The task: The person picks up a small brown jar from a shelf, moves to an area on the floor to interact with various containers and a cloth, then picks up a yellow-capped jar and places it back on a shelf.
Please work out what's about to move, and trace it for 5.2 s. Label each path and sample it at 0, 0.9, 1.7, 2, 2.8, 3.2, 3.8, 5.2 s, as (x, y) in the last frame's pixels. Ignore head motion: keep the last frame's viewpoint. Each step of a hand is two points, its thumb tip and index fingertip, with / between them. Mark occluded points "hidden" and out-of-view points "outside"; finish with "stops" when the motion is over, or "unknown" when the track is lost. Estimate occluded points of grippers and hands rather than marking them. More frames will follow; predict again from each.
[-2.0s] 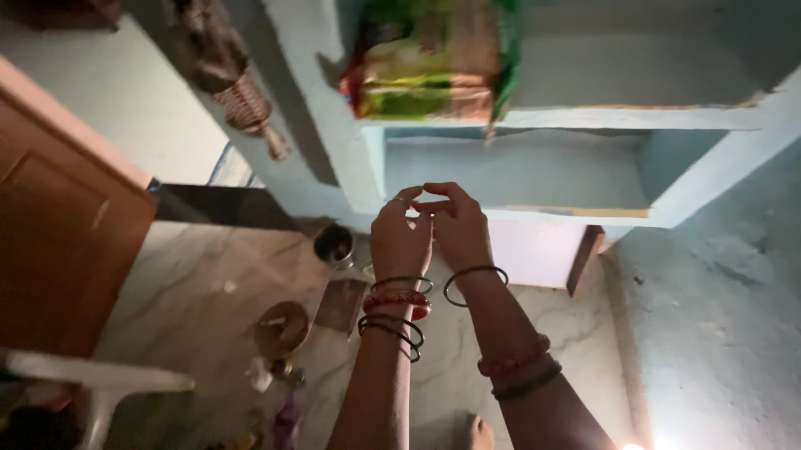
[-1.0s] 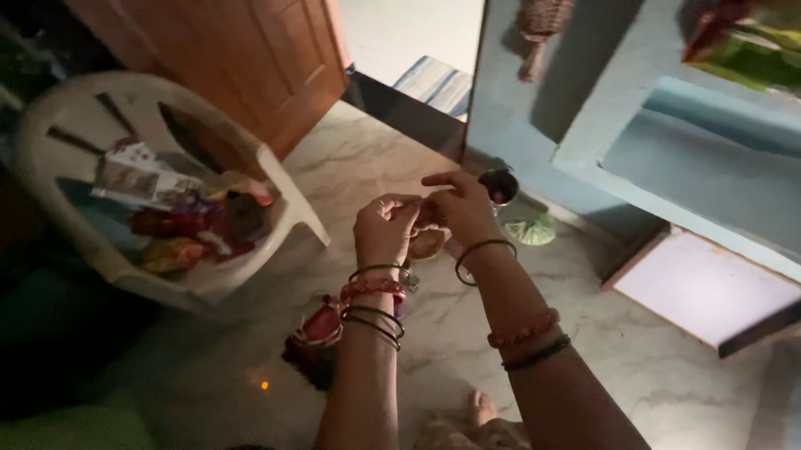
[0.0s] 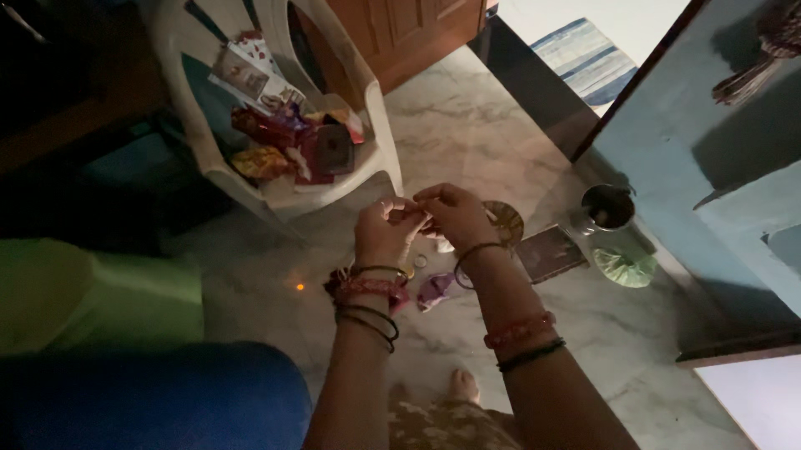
small clear jar with yellow cap: hidden (398, 260) (398, 260) (398, 260) (397, 264) (396, 265) (403, 237) (425, 146)
left hand: (424, 212)/(415, 209) (363, 202)/(363, 192) (387, 229)/(386, 223) (392, 243)/(391, 238) (405, 260)/(397, 248) (393, 265)/(390, 261) (402, 253)/(393, 231) (445, 160)/(424, 134)
right hand: (425, 202)/(419, 199) (380, 210)/(383, 198) (408, 247)/(406, 238) (403, 258)/(403, 252) (396, 271)/(399, 255) (396, 278)/(391, 272) (395, 242)/(410, 230) (469, 159)/(478, 161)

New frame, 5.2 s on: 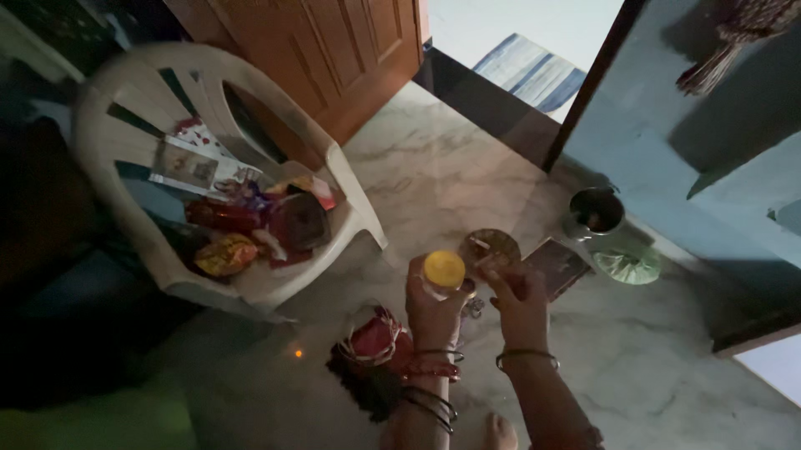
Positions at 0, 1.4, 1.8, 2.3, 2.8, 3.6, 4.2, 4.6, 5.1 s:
small clear jar with yellow cap: (443, 275) (538, 256) (661, 297) outside outside outside hidden hidden hidden
left hand: (470, 286)/(438, 260) (531, 253)/(526, 212) (600, 282)/(612, 250) (776, 398)/(750, 306) outside outside outside outside unknown
right hand: (496, 276)/(505, 272) (557, 288)/(552, 272) (697, 290)/(658, 258) outside outside outside outside outside unknown

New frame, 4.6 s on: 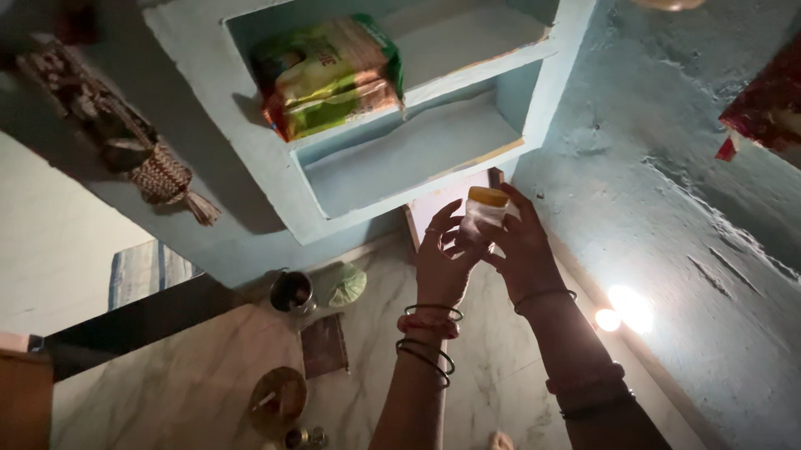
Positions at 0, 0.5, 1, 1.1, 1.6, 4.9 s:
small clear jar with yellow cap: (483, 216) (511, 148) (512, 95) (508, 86) (517, 54) hidden
left hand: (486, 238)/(460, 205) (515, 161)/(497, 129) (513, 108)/(496, 75) (509, 97)/(492, 66) (504, 65)/(498, 24) (528, 6)/outside
right hand: (485, 228)/(502, 185) (507, 163)/(532, 124) (506, 118)/(532, 75) (501, 106)/(530, 64) (504, 70)/(539, 35) outside

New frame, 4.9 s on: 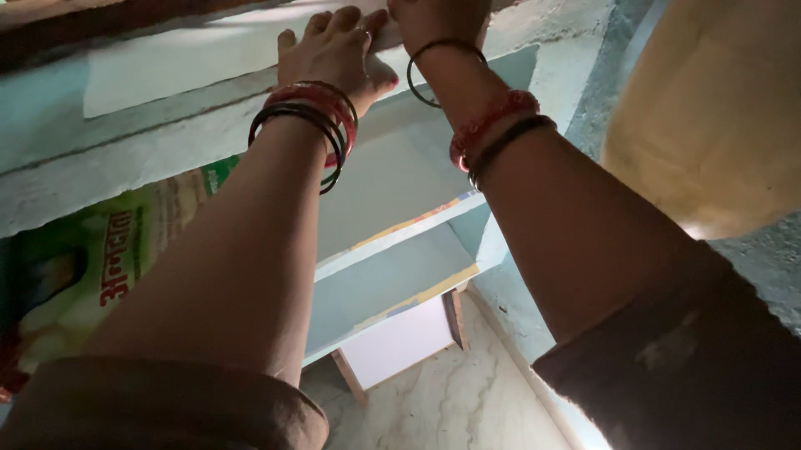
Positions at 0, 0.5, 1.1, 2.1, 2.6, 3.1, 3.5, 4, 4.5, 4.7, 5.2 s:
left hand: (389, 79)/(379, 14) (385, 76)/(385, 9) (393, 79)/(384, 6) (417, 76)/(399, 2) (412, 76)/outside (413, 73)/(393, 3) (410, 70)/outside (406, 67)/outside (398, 68)/outside (397, 70)/(374, 1) (374, 131)/outside
right hand: outside/(424, 2) outside/(422, 11) outside outside outside (424, 12)/outside (438, 27)/outside (443, 37)/outside (457, 64)/outside (460, 80)/outside (415, 107)/(387, 19)

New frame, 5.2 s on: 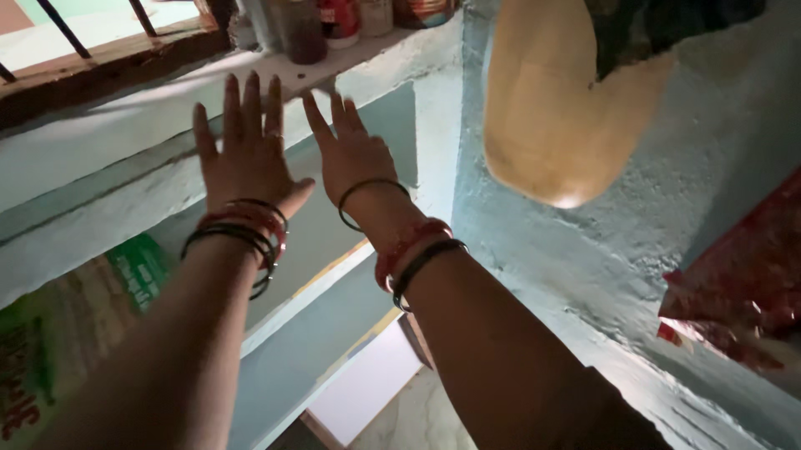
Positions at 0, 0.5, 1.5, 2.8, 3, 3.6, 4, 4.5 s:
left hand: (310, 184)/(274, 82) (320, 204)/(272, 128) (323, 266)/(247, 242) unknown
right hand: (340, 164)/(310, 99) (324, 211)/(312, 130) (334, 258)/(327, 223) unknown

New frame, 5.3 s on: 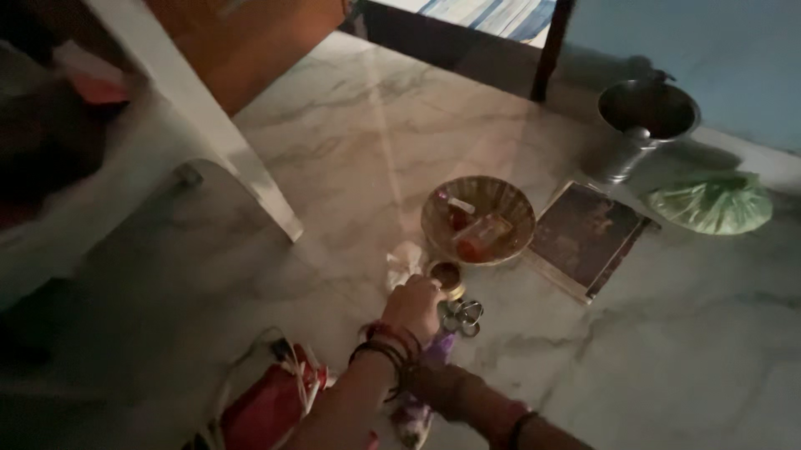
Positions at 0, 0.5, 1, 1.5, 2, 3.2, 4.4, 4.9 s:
purple patterned cloth: (419, 394) (456, 268) (465, 269) (473, 259) (555, 77) (454, 205) (400, 211) (534, 77)
small brass pot: (446, 280) (442, 295) (442, 299) (430, 278) (412, 248) (397, 258) (373, 234) (376, 260)
left hand: (423, 311)/(439, 300) (430, 301)/(439, 282) (434, 296)/(433, 292) (435, 261)/(420, 249) (425, 281)/(404, 241) (410, 234)/(361, 247) (364, 211)/(345, 226) (397, 275)/(351, 191)
right hand: (426, 405)/(409, 401) (448, 260)/(443, 241) (450, 254)/(446, 239) (468, 210)/(478, 202) (600, 28)/outside (461, 159)/(462, 155) (453, 155)/(461, 147) (479, 127)/(510, 90)

